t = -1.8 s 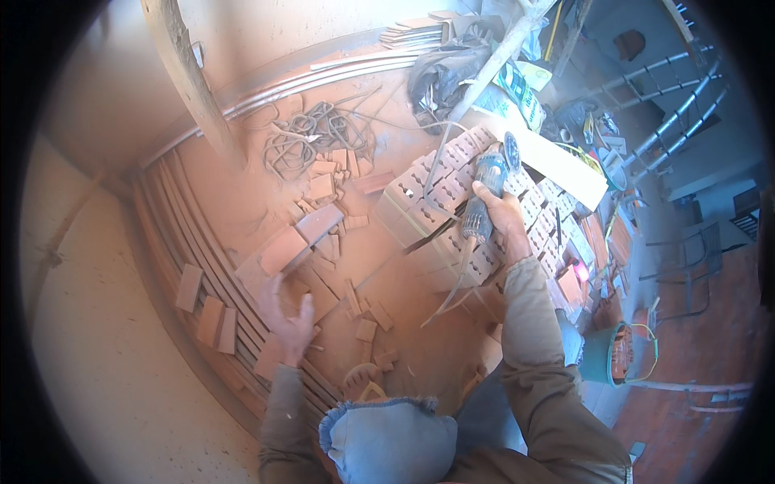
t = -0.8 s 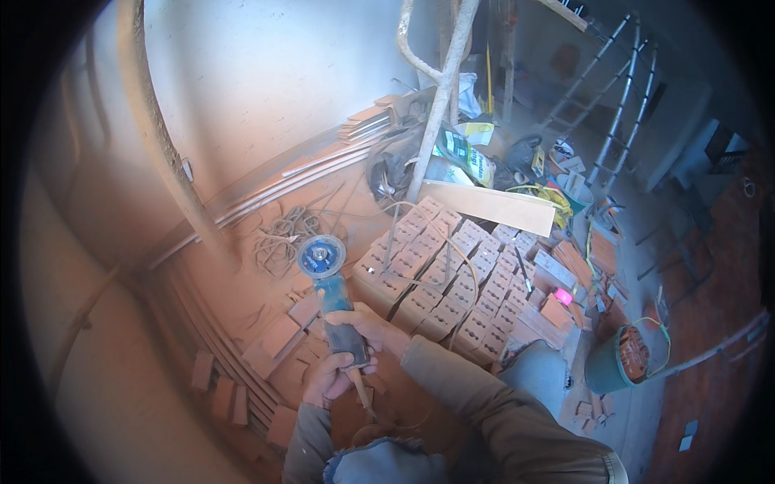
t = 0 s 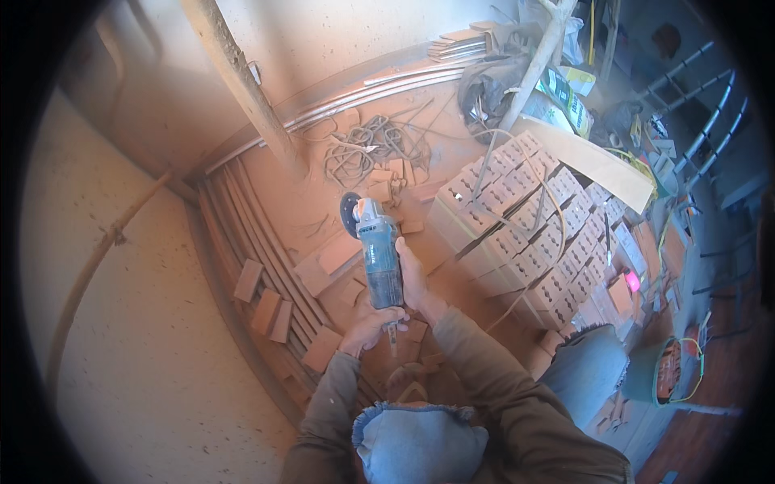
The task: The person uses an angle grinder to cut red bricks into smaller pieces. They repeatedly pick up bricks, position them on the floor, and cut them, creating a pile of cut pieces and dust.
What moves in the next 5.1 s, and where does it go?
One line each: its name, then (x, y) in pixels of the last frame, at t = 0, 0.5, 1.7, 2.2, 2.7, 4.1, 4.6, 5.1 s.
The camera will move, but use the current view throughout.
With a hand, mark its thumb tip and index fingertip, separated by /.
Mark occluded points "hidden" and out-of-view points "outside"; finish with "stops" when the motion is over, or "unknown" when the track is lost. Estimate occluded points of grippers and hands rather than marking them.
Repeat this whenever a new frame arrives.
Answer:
blue angle grinder: (379, 250) (383, 250) (389, 247) (392, 249) (405, 243) (405, 252) (403, 252) (393, 238)
left hand: (401, 312)/(398, 293) (402, 312)/(399, 298) (408, 309)/(407, 300) (412, 313)/(412, 298) (424, 302)/(410, 289) (344, 270)/(331, 246) stops
right hand: (394, 242)/(372, 253) (403, 235)/(372, 250) (412, 228)/(382, 241) (416, 226)/(384, 243) (385, 252)/(394, 249) (401, 267)/(411, 255) (399, 266)/(407, 255) (388, 250)/(397, 243)

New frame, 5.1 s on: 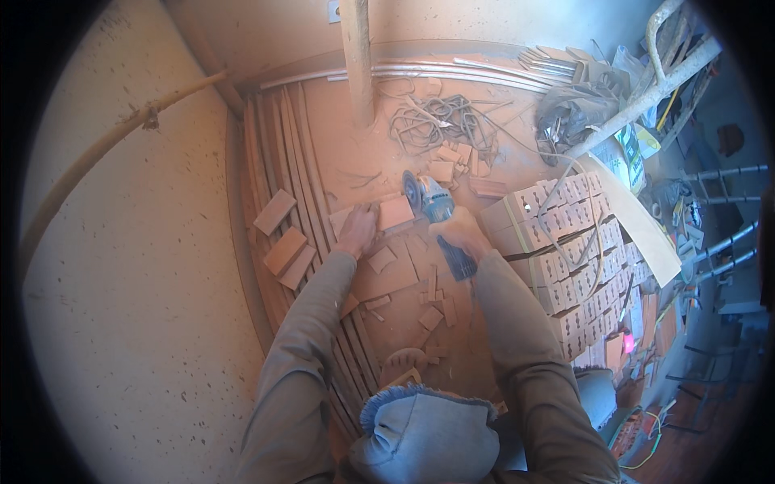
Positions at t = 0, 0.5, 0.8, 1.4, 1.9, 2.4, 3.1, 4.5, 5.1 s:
blue angle grinder: (442, 220) (459, 254) (461, 255) (457, 242) (450, 242) (443, 225) (450, 236) (441, 216) (451, 238)
short red brick piece: (392, 213) (385, 213) (311, 208) (286, 208) (276, 216) stops
pale red brick slab: (406, 209) (406, 209) (406, 209) (406, 209) (390, 217) stops
left hand: (379, 233)/(374, 208) (373, 233)/(366, 207) (315, 231)/(298, 208) (319, 223)/(300, 203) (381, 233)/(371, 207) (379, 233)/(371, 210) (373, 231)/(371, 211) stops
right hand: (434, 231)/(442, 226) (448, 265)/(456, 258) (451, 268)/(456, 260) (450, 253)/(455, 246) (443, 253)/(451, 246) (437, 237)/(449, 227) (444, 246)/(455, 239) (434, 227)/(446, 221) (446, 252)/(456, 244)

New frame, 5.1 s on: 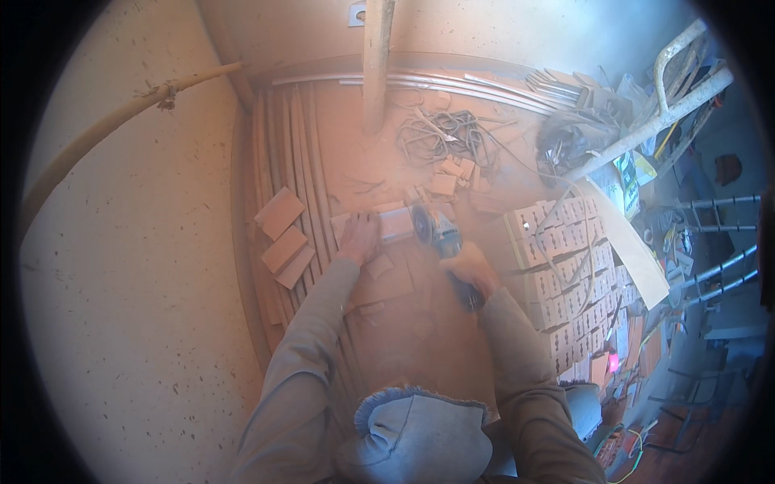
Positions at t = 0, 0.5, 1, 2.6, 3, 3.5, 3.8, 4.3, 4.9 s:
blue angle grinder: (449, 250) (443, 237) (440, 229) (440, 238) (453, 261) (445, 267) (443, 255) (447, 260) (455, 269)
pale red brick slab: (391, 225) (391, 224) (392, 223) (390, 226) (390, 227) (391, 230) (393, 230) (388, 232) (293, 218)
left hand: (371, 235)/(372, 216) (371, 233)/(372, 217) (371, 233)/(372, 218) (375, 239)/(371, 216) (378, 241)/(371, 219) (374, 245)/(370, 216) (377, 246)/(371, 219) (373, 248)/(368, 219) (299, 243)/(282, 225)
right hand: (444, 264)/(453, 257) (439, 248)/(447, 239) (435, 239)/(443, 236) (436, 250)/(443, 243) (448, 274)/(453, 266) (441, 282)/(447, 273) (437, 268)/(444, 260) (440, 272)/(449, 265) (442, 277)/(463, 261)

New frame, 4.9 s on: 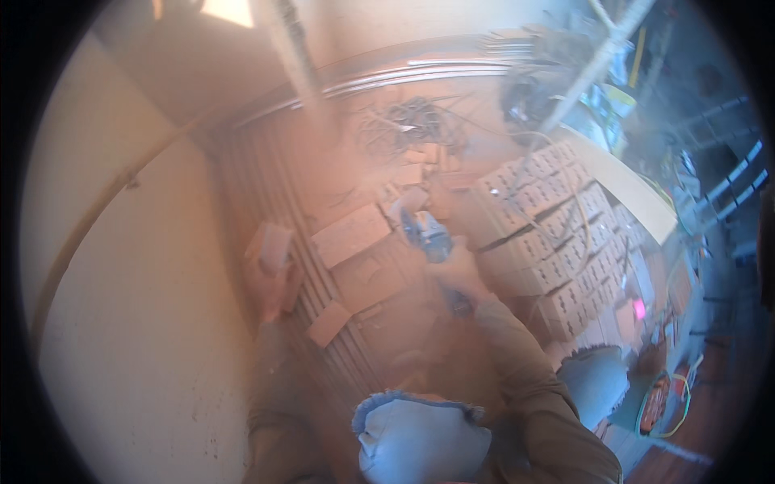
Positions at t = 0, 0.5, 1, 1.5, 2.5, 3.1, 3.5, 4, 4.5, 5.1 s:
blue angle grinder: (440, 254) (477, 202) (564, 195) (559, 201) stops
pale red brick slab: (275, 247) (269, 252) (271, 257) (271, 256) (279, 270) (285, 277) (266, 229) (261, 233) (281, 240) (285, 249)
short red brick piece: (329, 323) (329, 323) (329, 323) (329, 323) (329, 323) (329, 323) (329, 323) (329, 323) (324, 330) (358, 294)
left hand: (289, 268)/(271, 256) (291, 269)/(273, 256) (299, 266)/(281, 254) (296, 270)/(279, 258) (287, 294)/(270, 280) (297, 293)/(267, 273) (274, 253)/(261, 238) (277, 243)/(265, 222) (294, 250)/(264, 236) (290, 246)/(294, 240)
right hand: (428, 266)/(448, 244) (461, 206)/(476, 188) (557, 187)/(548, 187) (554, 197)/(549, 199) (584, 215)/(593, 205) (583, 217)/(594, 200) (600, 219)/(609, 199) (429, 336)/(418, 321) (330, 323)/(320, 308) (352, 312)/(361, 294)

